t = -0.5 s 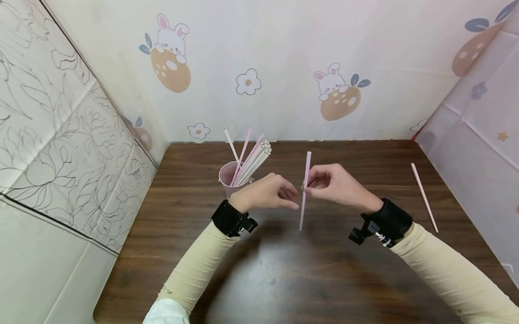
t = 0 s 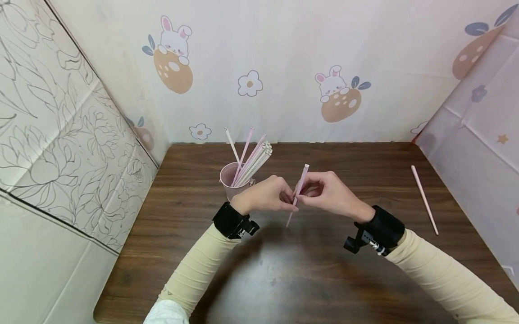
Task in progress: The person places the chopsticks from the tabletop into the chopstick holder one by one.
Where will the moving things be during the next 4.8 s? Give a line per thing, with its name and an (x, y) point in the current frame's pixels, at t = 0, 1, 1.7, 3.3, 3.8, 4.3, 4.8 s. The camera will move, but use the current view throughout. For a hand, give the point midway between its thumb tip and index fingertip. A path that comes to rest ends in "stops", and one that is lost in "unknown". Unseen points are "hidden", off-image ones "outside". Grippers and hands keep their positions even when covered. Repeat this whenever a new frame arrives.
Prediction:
pink chopstick: (298, 194) (230, 145) (234, 158) (240, 158) stops
pink chopstick: (425, 200) (425, 200) (425, 199) (397, 196) (353, 198) (317, 197) (296, 190)
left hand: (304, 212) (249, 164) (246, 172) (245, 175) (269, 194) (291, 204) (304, 203)
right hand: (307, 197) (386, 177) (419, 176) (404, 187) (349, 184) (316, 185) (304, 184)

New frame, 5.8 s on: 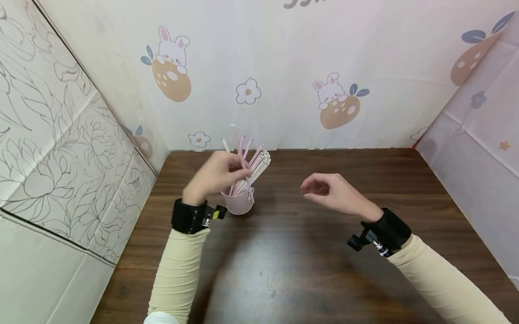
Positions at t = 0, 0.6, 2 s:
pink chopstick: (242, 160) (220, 159) (242, 169)
left hand: (259, 176) (234, 165) (242, 184)
right hand: (313, 195) (327, 202) (286, 193)

